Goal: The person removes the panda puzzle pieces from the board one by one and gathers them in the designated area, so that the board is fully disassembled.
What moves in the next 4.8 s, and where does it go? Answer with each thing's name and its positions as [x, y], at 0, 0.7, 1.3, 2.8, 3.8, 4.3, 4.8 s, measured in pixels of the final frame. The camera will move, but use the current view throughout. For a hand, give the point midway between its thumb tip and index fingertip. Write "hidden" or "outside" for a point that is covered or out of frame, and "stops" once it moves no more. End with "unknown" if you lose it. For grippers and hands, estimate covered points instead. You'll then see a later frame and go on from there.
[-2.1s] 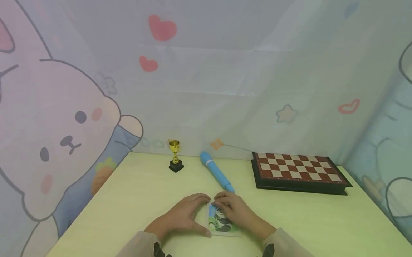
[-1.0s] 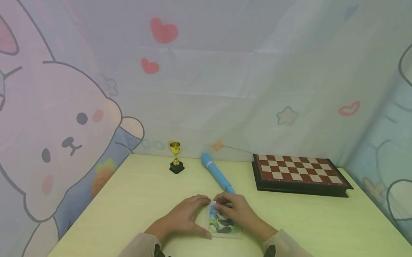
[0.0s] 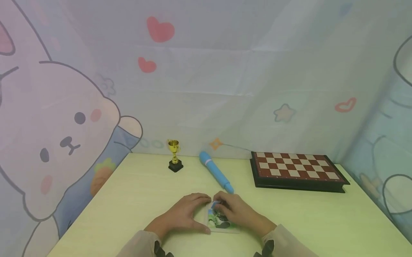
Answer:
blue sky corner puzzle piece: [216, 204] [244, 197] [243, 201] stops
right hand: [212, 200] [240, 188] [239, 192] [213, 196] [214, 197] [213, 198] [215, 194]

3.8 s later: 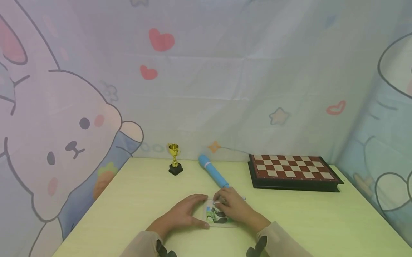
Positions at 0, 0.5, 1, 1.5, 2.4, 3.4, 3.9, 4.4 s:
panda head puzzle piece: [218, 203] [218, 203] [219, 200] [241, 195] [253, 199] hidden hidden hidden
right hand: [213, 198] [213, 199] [214, 195] [235, 190] [247, 193] [224, 199] stops

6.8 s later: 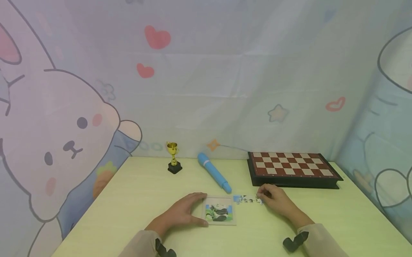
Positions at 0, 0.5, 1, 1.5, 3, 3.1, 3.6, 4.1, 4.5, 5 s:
right hand: [253, 190] [253, 191] [253, 191] [253, 191] [231, 195] [224, 198] [205, 203] [208, 204] stops

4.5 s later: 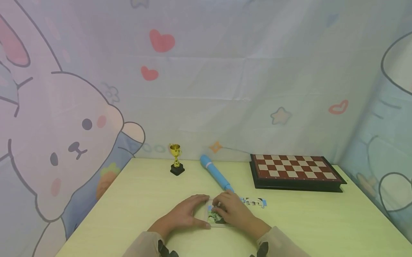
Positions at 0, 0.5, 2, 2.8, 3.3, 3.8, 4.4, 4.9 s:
blue and green bamboo puzzle piece: [211, 209] [211, 209] [227, 203] [242, 208] stops
right hand: [211, 203] [210, 203] [224, 198] [240, 202] stops

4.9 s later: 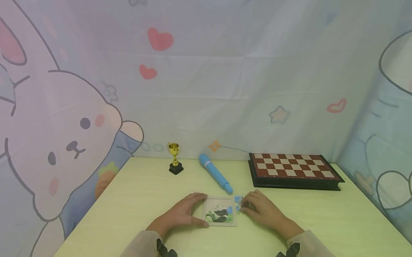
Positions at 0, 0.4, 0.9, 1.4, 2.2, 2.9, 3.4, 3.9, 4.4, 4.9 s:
panda body center puzzle piece: [220, 211] [220, 211] [220, 211] [220, 211] [221, 207] [220, 206] [221, 205] [225, 203] [248, 203] [249, 207]
right hand: [238, 203] [237, 203] [233, 203] [216, 202] [215, 201] [213, 200] [213, 199] [218, 197] [243, 194] [246, 199]

